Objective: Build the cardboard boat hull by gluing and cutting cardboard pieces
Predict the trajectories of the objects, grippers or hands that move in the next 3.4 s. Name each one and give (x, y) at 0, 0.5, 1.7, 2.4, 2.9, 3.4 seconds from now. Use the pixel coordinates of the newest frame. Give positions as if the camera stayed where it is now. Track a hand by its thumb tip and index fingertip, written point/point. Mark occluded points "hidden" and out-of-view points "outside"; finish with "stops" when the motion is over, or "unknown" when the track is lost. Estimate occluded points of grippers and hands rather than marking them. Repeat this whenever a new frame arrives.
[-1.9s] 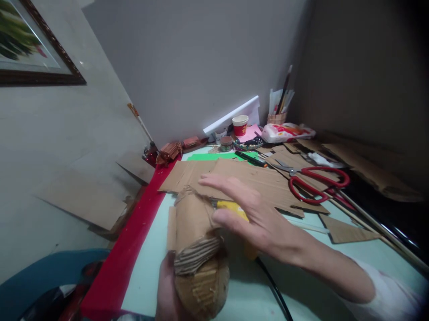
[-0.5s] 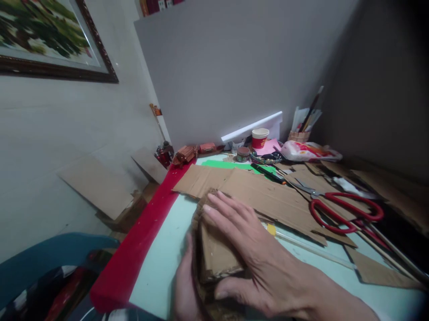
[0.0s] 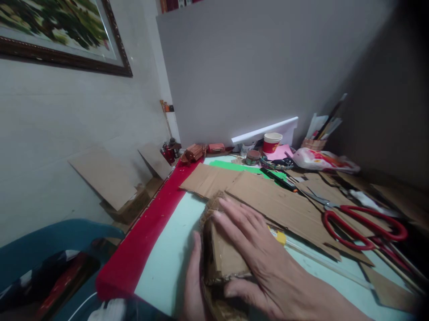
plain cardboard boat hull: (220, 267) (205, 258) (223, 279) (201, 218) (205, 217) (205, 217)
curved cardboard boat canopy: (229, 250) (207, 239) (230, 276) (201, 212) stops
left hand: (202, 230)/(229, 223) (203, 243)/(220, 230) unknown
right hand: (222, 301)/(214, 216) (284, 228)/(268, 186) (270, 222)/(260, 227) (227, 200)/(229, 205) (251, 220)/(244, 218) unknown

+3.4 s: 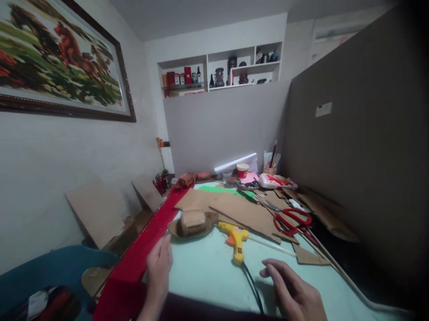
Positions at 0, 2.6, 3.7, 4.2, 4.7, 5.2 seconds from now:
reddish-brown painted model boat: (185, 180) (187, 179) (178, 173) (194, 172) (210, 190) (217, 199)
left hand: (170, 235)/(167, 253) (185, 183)/(180, 180) (174, 177)/(168, 173) (185, 178)/(183, 166) (189, 192)/(192, 172) (197, 200)/(197, 178)

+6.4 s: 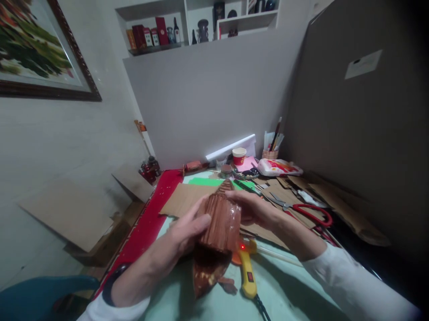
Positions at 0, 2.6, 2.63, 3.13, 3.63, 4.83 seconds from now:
reddish-brown painted model boat: (219, 234) (142, 204) (140, 205) (133, 212) (135, 217) (164, 216)
left hand: (210, 213)/(215, 196) (125, 198)/(137, 191) (123, 199)/(136, 192) (116, 210)/(137, 201) (115, 218)/(135, 206) unknown

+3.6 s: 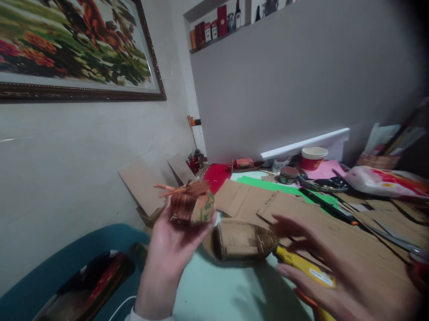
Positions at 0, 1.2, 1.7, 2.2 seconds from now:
reddish-brown painted model boat: (192, 203) (235, 215) (230, 214) (234, 211)

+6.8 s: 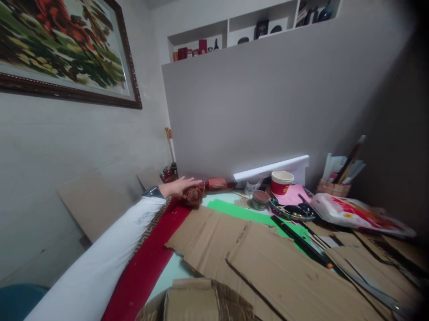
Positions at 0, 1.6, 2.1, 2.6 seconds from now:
left hand: (191, 197)/(199, 188) (176, 208)/(175, 203) (177, 218)/(177, 211) (161, 202)/(158, 199)

